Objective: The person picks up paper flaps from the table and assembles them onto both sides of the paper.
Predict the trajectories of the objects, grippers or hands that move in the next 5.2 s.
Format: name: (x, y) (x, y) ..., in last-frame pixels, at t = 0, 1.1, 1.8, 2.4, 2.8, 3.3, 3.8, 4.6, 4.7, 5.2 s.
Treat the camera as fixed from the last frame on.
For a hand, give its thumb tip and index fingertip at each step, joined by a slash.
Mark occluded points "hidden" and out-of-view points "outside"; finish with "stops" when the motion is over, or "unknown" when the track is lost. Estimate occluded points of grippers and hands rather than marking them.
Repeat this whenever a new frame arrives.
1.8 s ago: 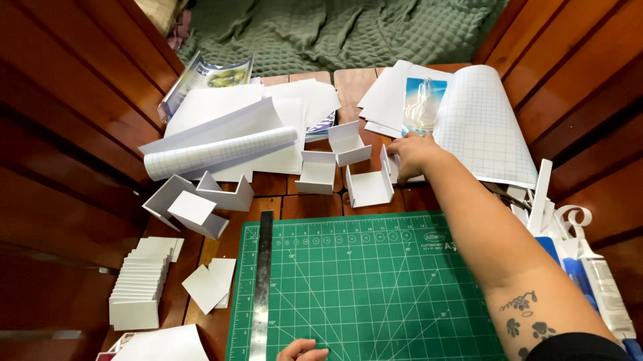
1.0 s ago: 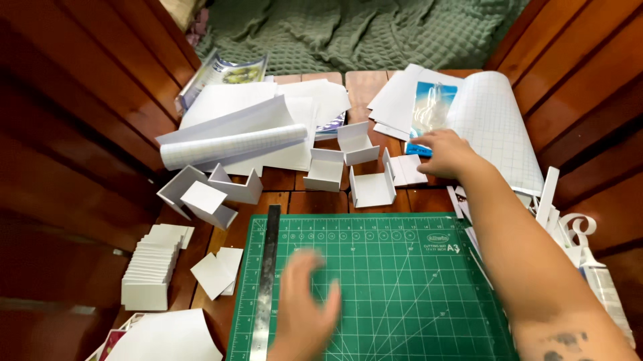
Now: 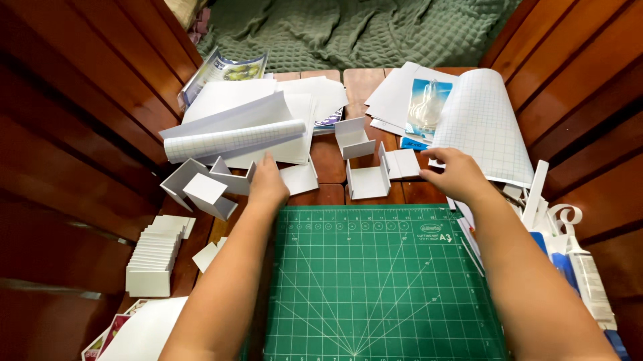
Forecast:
white U-shaped card piece: (368, 182) (367, 181) (353, 184) (353, 184) (331, 171) stops
small white card flap: (405, 162) (405, 162) (405, 162) (405, 162) (401, 158) (408, 153) (414, 146) (420, 150) (419, 151) hidden
left hand: (286, 193)/(274, 159) (366, 180)/(338, 162) (338, 176)/(329, 176) (346, 178)/(329, 173) (372, 143)/(366, 145) (387, 153)/(381, 151) (383, 157)/(374, 153) (380, 161)/(376, 158) stops
right hand: (422, 175)/(421, 155) (391, 171)/(391, 179) (371, 177)/(376, 184) (392, 169)/(398, 175) (402, 157)/(411, 153) (399, 154)/(410, 155) (415, 150)/(414, 151) (418, 147)/(417, 142) (415, 146)/(415, 140) (412, 149)/(414, 153)

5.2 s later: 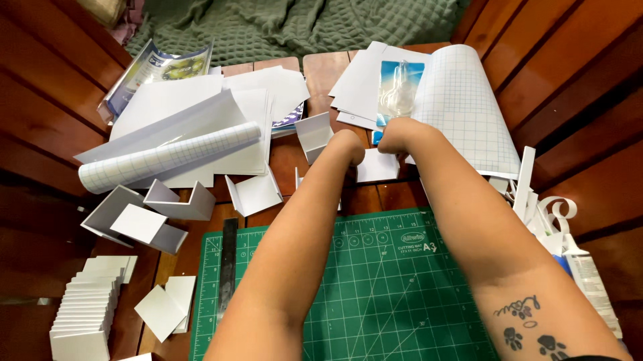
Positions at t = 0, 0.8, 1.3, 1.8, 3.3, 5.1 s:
left hand: (352, 164)/(349, 159) (350, 165)/(348, 160) (351, 168)/(345, 163) (349, 168)/(345, 163) (349, 168)/(346, 162) outside
right hand: (387, 151)/(389, 153) (391, 146)/(384, 148) (389, 147)/(384, 150) (389, 150)/(382, 139) (388, 149)/(385, 139) (574, 287)/(591, 284)

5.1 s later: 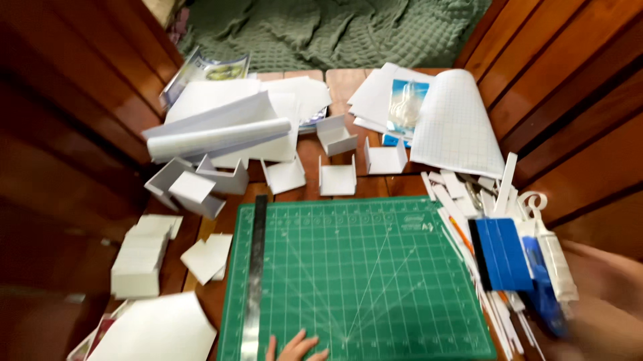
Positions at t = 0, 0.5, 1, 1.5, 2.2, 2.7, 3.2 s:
left hand: outside/(318, 346) outside/(334, 348) (264, 355)/(253, 333) (254, 343)/(235, 324) (264, 350)/(249, 329) outside/(210, 349) outside/(172, 360)

